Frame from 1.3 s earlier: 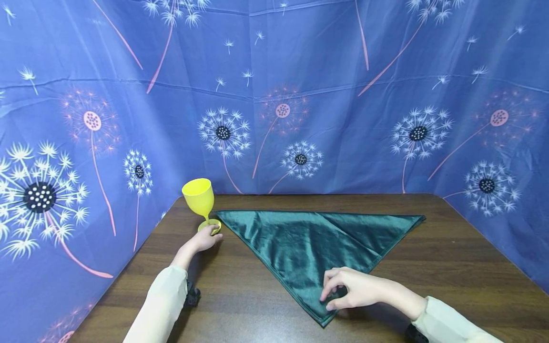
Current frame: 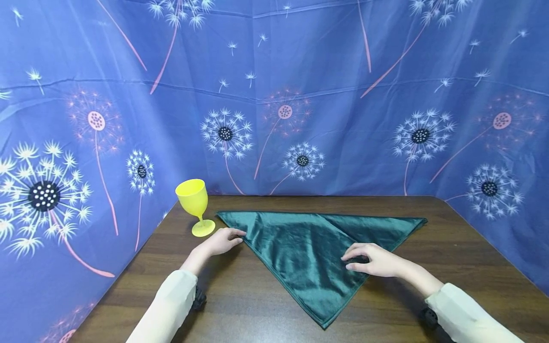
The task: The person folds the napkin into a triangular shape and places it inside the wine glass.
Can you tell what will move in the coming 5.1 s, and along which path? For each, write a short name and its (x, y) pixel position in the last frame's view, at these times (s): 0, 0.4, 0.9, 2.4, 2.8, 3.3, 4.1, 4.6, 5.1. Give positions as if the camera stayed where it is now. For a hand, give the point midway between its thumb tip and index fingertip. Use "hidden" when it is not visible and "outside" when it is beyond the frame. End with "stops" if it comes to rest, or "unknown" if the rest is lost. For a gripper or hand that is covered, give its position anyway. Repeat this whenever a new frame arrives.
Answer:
left hand: (247, 239) (252, 244) (252, 246) (245, 248) (246, 247) (251, 243) (270, 250) (280, 261) (290, 274)
right hand: (351, 266) (358, 259) (360, 262) (361, 264) (363, 266) (360, 259) (348, 261) (340, 273) (336, 288)

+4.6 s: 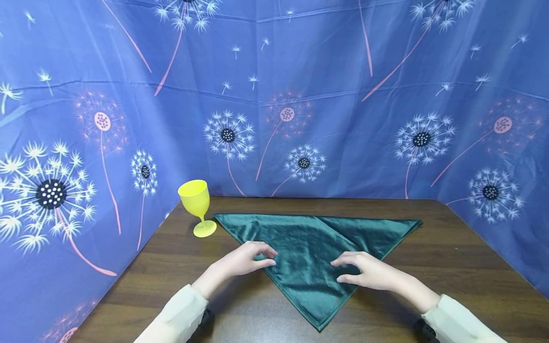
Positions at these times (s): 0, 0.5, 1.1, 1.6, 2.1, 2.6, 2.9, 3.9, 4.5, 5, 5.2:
left hand: (280, 262) (290, 275) (299, 299) (299, 306) (299, 306) (299, 305) (299, 302) (304, 297) stops
right hand: (340, 275) (336, 290) (336, 308) (338, 317) (339, 313) (341, 307) (339, 310) (339, 301) (336, 299) (332, 306) (332, 302)

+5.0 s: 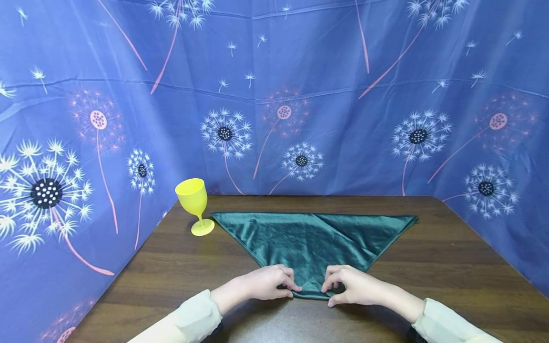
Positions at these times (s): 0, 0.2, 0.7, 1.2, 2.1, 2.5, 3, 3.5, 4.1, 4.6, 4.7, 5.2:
left hand: (303, 297) (302, 295) (300, 293) (300, 291) (300, 288) (298, 291) (294, 291) (303, 288) (302, 292) (301, 293) (301, 292) (300, 289)
right hand: (329, 302) (330, 299) (331, 294) (331, 289) (332, 289) (333, 287) (333, 289) (331, 289) (329, 292) (329, 297) (329, 296) (328, 290)

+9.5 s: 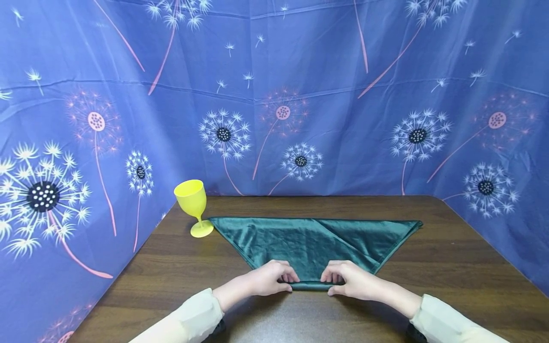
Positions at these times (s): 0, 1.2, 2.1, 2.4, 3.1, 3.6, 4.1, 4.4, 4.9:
right hand: (331, 292) (331, 290) (333, 286) (332, 284) (333, 284) (332, 283) (331, 290) (333, 287) (341, 286)

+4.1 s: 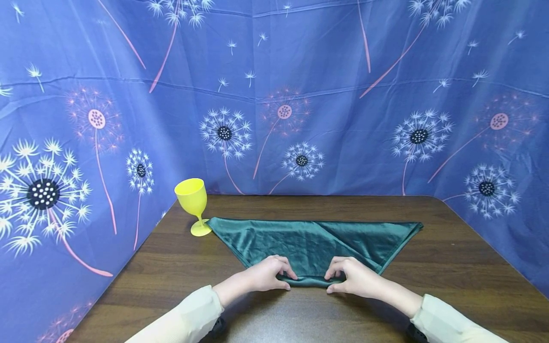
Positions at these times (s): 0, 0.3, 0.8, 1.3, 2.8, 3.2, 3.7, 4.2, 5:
left hand: (299, 288) (297, 282) (303, 286) (296, 283) (293, 274) (291, 275) (291, 277) (293, 283) (291, 274)
right hand: (332, 289) (334, 287) (342, 286) (335, 284) (336, 275) stops

